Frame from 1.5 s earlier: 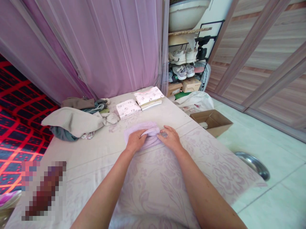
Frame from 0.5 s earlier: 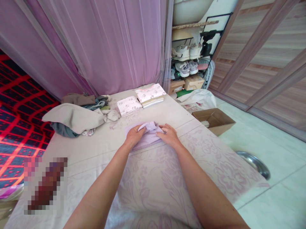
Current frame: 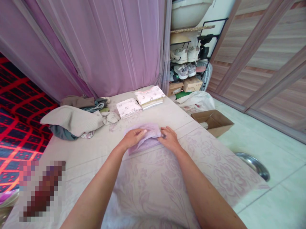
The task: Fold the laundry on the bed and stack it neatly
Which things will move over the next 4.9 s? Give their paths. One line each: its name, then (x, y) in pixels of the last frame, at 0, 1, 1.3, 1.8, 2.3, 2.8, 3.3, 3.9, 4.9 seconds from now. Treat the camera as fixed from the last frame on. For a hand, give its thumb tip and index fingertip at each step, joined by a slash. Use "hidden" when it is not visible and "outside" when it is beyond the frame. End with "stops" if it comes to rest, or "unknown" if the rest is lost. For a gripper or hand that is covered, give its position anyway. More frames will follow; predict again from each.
lilac garment: (145, 137) (147, 134) (143, 135) (142, 135) (140, 135) (143, 137) (144, 136) (142, 136) (124, 108)
left hand: (147, 132)/(148, 133) (146, 125)/(146, 120) (152, 141)/(154, 133) (151, 141)/(153, 132) (147, 141)/(149, 133) (140, 140)/(137, 130) (128, 137)/(126, 132) (130, 137)/(128, 136) (119, 112)/(109, 107)
right hand: (158, 138)/(158, 134) (158, 136)/(157, 137) (160, 135)/(158, 138) (159, 136)/(159, 138) (147, 130)/(142, 123) (146, 135)/(145, 127) (160, 128)/(159, 126) (154, 134)/(157, 134) (134, 105)/(136, 100)

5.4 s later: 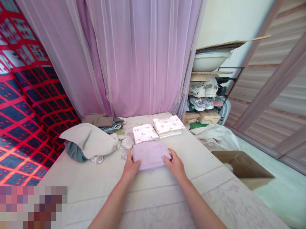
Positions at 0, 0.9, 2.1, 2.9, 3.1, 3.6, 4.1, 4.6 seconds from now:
lilac garment: (151, 155) (158, 153) (185, 142) (182, 144) stops
left hand: (139, 160)/(129, 149) (140, 160)/(139, 153) (142, 162)/(140, 154) (142, 162)/(141, 154) (142, 162)/(141, 154) (146, 165)/(146, 158) stops
right hand: (165, 156)/(168, 149) (171, 148)/(173, 143) (174, 141)/(173, 140) (163, 143)/(166, 136) (163, 146)/(165, 138) (167, 154)/(166, 147) (161, 168)/(156, 166) (165, 168)/(159, 167)

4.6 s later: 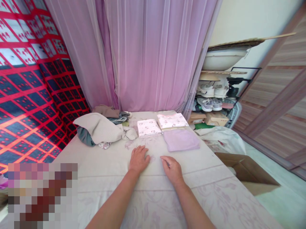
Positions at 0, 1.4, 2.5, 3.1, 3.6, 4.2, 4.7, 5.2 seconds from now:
folded white floral garment: (149, 128) (149, 128) (149, 128) (149, 128) (149, 128) (149, 128) (148, 128) (154, 116)
left hand: (147, 157)/(148, 151) (144, 178)/(144, 166) (162, 144)/(162, 143) (168, 136)/(168, 138) (180, 145)/(178, 137) (146, 129)/(145, 126) (143, 128)/(141, 127) unknown
right hand: (164, 160)/(159, 158) (174, 158)/(169, 151) (181, 149)/(175, 145) (181, 147)/(177, 144) (188, 146)/(187, 140) (189, 146)/(188, 142) stops

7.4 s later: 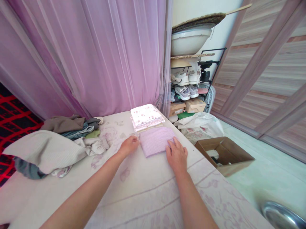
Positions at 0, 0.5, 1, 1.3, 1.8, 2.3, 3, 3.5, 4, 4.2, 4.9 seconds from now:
lilac garment: (157, 141) (155, 141) (130, 151) (118, 144) (116, 126) (117, 136) (117, 137) (114, 125) (117, 137) (118, 136) (118, 134)
left hand: (140, 140)/(138, 137) (143, 141)/(142, 143) (122, 148)/(120, 149) (113, 138)/(112, 135) (107, 128)/(108, 129) (101, 141)/(100, 135) (106, 139)/(104, 142) (110, 121)/(112, 121) (110, 137)/(110, 134) (108, 138)/(105, 132) (125, 137)/(125, 136)
right hand: (168, 147)/(167, 141) (174, 144)/(174, 139) (174, 145)/(173, 141) (174, 145)/(173, 141) (173, 145)/(172, 142) (173, 146)/(173, 142) (173, 146)/(172, 143) stops

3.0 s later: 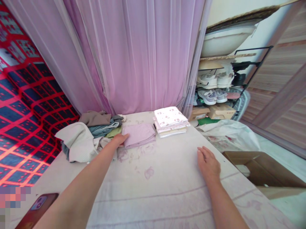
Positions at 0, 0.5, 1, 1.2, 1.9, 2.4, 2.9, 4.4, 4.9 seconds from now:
lilac garment: (139, 134) (138, 123) (139, 135) stops
left hand: (129, 135)/(128, 138) (135, 118)/(137, 119) (133, 133)/(133, 131) (132, 135)/(128, 129) (147, 135)/(147, 135) (153, 144)/(151, 136) (154, 136)/(151, 130) (141, 128)/(138, 126) (142, 124)/(140, 123)

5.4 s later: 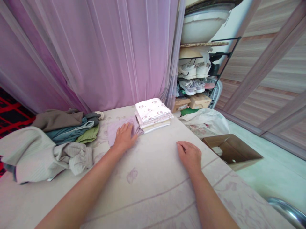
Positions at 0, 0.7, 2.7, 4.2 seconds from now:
lilac garment: (123, 131) (123, 131) hidden (116, 135)
left hand: (135, 133)/(132, 124) (122, 141)/(127, 138) unknown
right hand: (180, 144)/(176, 144) (180, 144)/(176, 144) (180, 144)/(176, 144) (170, 164)/(165, 161)

